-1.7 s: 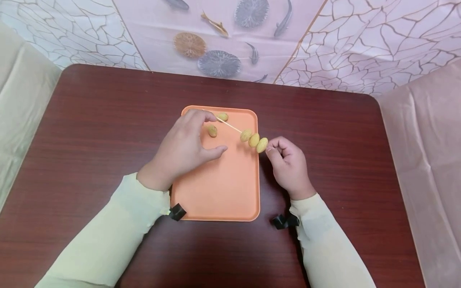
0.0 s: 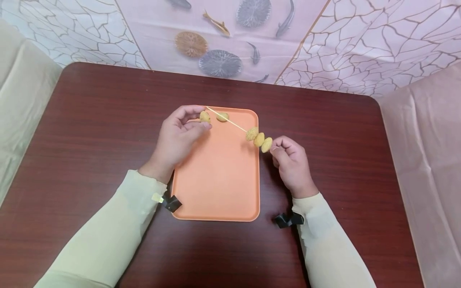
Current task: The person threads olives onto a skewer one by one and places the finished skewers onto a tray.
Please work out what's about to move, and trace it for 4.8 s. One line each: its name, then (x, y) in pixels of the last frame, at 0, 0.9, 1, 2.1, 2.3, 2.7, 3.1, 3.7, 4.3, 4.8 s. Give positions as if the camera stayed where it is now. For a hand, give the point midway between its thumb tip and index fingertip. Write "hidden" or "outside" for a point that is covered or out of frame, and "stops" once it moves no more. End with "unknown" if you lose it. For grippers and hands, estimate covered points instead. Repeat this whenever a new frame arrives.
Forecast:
wooden skewer with olives: (254, 136) (250, 139) (250, 139) (247, 141) (247, 141) (247, 141) (247, 141) (247, 141) (238, 141) (238, 140)
yellow-green olive: (205, 118) (198, 110) (198, 110) (201, 115) (201, 115) (202, 116) (203, 116) (203, 117) (218, 127) (223, 130)
left hand: (212, 118) (203, 111) (203, 111) (208, 117) (208, 117) (209, 118) (209, 119) (209, 120) (223, 131) (228, 134)
right hand: (275, 150) (272, 150) (271, 150) (268, 151) (268, 151) (269, 151) (268, 151) (267, 151) (259, 153) (259, 153)

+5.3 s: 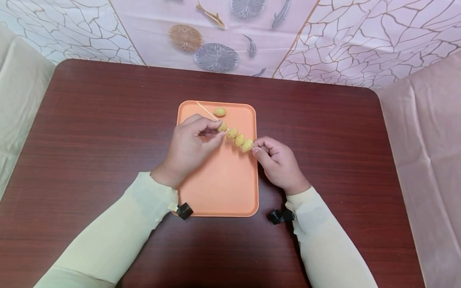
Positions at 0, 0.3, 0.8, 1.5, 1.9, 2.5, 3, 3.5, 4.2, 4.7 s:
wooden skewer with olives: (236, 136) (237, 135) (238, 135) (242, 132) (251, 126) (258, 123) (256, 124) (255, 124) (250, 129) (250, 129)
yellow-green olive: (223, 127) (224, 126) (226, 126) (229, 126) (239, 118) (247, 114) (243, 119) (242, 119) (238, 123) (236, 124)
yellow-green olive: (220, 112) (220, 112) (220, 112) (220, 112) (220, 112) (221, 112) (220, 112) (213, 110) (199, 100) (199, 99)
left hand: (228, 130) (229, 128) (231, 127) (229, 127) (223, 119) (228, 115) (226, 113) (221, 109) (205, 99) (205, 99)
right hand: (256, 148) (257, 148) (258, 148) (262, 145) (272, 141) (278, 138) (276, 139) (275, 140) (273, 142) (271, 143)

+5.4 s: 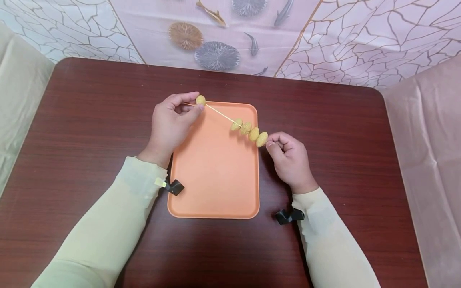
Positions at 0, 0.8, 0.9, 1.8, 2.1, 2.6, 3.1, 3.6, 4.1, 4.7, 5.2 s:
wooden skewer with olives: (249, 130) (248, 131) (248, 132) (248, 132) (248, 132) (247, 132) (246, 133) (246, 133) (250, 131) (243, 141) (238, 143)
yellow-green olive: (201, 101) (202, 104) (203, 104) (215, 113) (218, 115) (225, 120) (228, 122) (228, 122) (234, 120) (233, 128) (231, 128)
left hand: (206, 101) (209, 105) (209, 106) (221, 114) (225, 116) (230, 120) (233, 122) (233, 122) (228, 120) (227, 123) (234, 128)
right hand: (271, 143) (270, 144) (270, 144) (269, 144) (268, 144) (268, 145) (267, 145) (268, 144) (273, 144) (264, 157) (257, 161)

